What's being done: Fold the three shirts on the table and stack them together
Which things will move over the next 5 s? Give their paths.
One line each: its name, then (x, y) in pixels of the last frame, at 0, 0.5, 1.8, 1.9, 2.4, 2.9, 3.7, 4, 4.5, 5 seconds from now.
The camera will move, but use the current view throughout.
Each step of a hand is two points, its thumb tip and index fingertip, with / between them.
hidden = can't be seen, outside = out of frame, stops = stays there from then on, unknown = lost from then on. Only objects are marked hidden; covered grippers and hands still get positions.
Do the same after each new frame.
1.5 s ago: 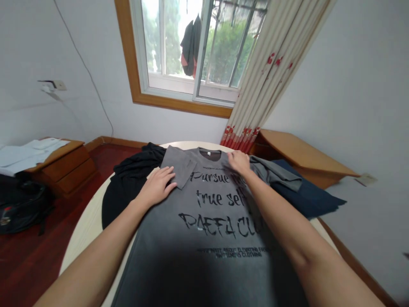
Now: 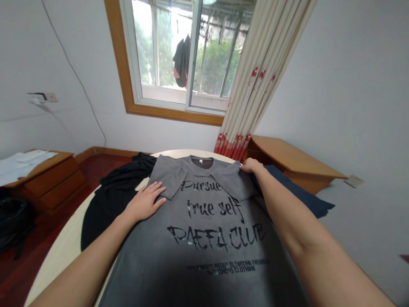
grey printed T-shirt: (211, 229) (209, 229) (212, 249) (212, 248) (213, 266) (205, 270) (209, 264) (207, 266) (200, 242) (195, 240)
left hand: (165, 199)/(165, 188) (166, 199)/(166, 188) (148, 220)/(142, 207) (144, 224)/(138, 213) (132, 244)/(141, 226) (116, 253)/(128, 229) (197, 246)/(195, 223) (187, 220)/(186, 212) (158, 161)/(154, 162) (155, 153)/(152, 157)
right hand: (238, 167)/(243, 168) (238, 165)/(238, 162) outside outside outside outside (257, 241)/(260, 227) (258, 236)/(262, 230) (227, 213)/(226, 210) (229, 214)/(226, 210)

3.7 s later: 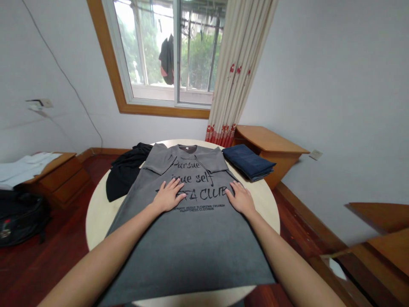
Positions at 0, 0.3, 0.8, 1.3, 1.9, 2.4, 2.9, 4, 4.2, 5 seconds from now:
grey printed T-shirt: (195, 206) (193, 207) (190, 199) (186, 197) (186, 197) (188, 200) (196, 205) (195, 203) stops
left hand: (185, 194)/(184, 184) (178, 179)/(178, 178) (154, 148)/(152, 150) (151, 142)/(149, 146) (182, 156)/(179, 151) (205, 166)/(203, 160) (207, 167)/(204, 161) (208, 166)/(205, 160) (201, 159)/(199, 154) (204, 168)/(202, 164)
right hand: (226, 190)/(230, 183) (226, 187)/(231, 185) (207, 176)/(206, 175) (208, 176)/(206, 176) (208, 177)/(206, 175) (215, 158)/(215, 157) (219, 149)/(219, 147) (204, 154)/(208, 150) (200, 156)/(201, 152) (216, 167)/(219, 163)

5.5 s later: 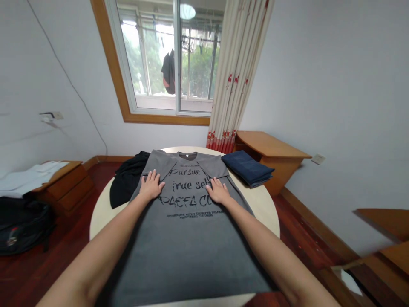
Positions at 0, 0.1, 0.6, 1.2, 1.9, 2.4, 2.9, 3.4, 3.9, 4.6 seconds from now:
grey printed T-shirt: (189, 211) (187, 209) (187, 212) (198, 215) (202, 206) (202, 204) (201, 203) (201, 201) stops
left hand: (163, 182)/(159, 175) (157, 188)/(153, 177) (130, 217)/(126, 212) (174, 232)/(179, 218) (160, 164)/(155, 172) (177, 156)/(176, 156) (183, 163)/(180, 159) (183, 156)/(182, 154) (180, 153)/(178, 153) (183, 158)/(181, 156)
right hand: (208, 186)/(212, 179) (202, 191)/(206, 183) (203, 197)/(205, 190) (203, 199)/(204, 191) (174, 220)/(168, 212) (180, 221)/(174, 223) (183, 225)/(172, 223) (184, 223)/(177, 223) (182, 224)/(176, 225) (187, 224)/(178, 224)

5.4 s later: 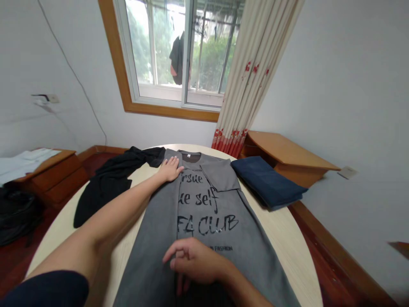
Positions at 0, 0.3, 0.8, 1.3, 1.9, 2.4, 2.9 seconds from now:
grey printed T-shirt: (199, 223) (197, 225) (194, 248) (194, 249) (194, 248) (200, 239) (187, 241)
left hand: (182, 167)/(178, 159) (175, 190)/(172, 179) (155, 251)/(162, 225) outside/(157, 296) outside (213, 264)/(215, 265) (213, 302)/(232, 275)
right hand: (166, 269)/(161, 264) (162, 273)/(160, 262) outside outside/(164, 304) (223, 224)/(226, 215) (271, 264)/(269, 253) (225, 226)/(227, 230)

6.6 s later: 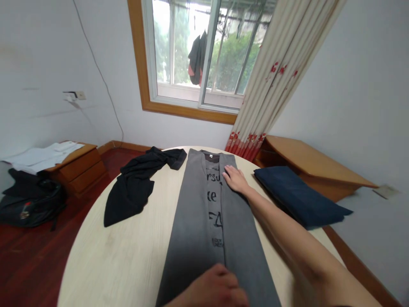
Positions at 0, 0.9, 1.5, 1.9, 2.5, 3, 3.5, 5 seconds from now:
grey printed T-shirt: (214, 226) (218, 241) (220, 249) outside (215, 210) (219, 284) (212, 257) (210, 248)
left hand: outside (163, 261)/(183, 255) (164, 299)/(170, 300) outside (181, 211)/(177, 201) outside/(163, 280) (191, 196)/(187, 185) (162, 238)/(175, 219)
right hand: (223, 174)/(224, 168) (265, 282)/(249, 253) outside/(266, 303) outside (254, 223)/(254, 218) outside (243, 205)/(240, 196) (258, 246)/(247, 225)

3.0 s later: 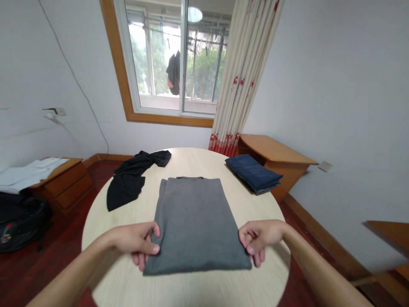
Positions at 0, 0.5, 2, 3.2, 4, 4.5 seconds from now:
grey printed T-shirt: (195, 223) (195, 222) (192, 214) (190, 189) (191, 185) (195, 195)
left hand: (162, 242)/(159, 232) (176, 181)/(172, 175) (156, 211)/(165, 199) (168, 177)/(164, 176) (168, 189)/(164, 184) (170, 201)/(164, 187)
right hand: (242, 246)/(241, 240) (215, 183)/(214, 178) (225, 206)/(219, 195) (217, 178)/(218, 178) (219, 186)/(220, 182) (224, 196)/(225, 185)

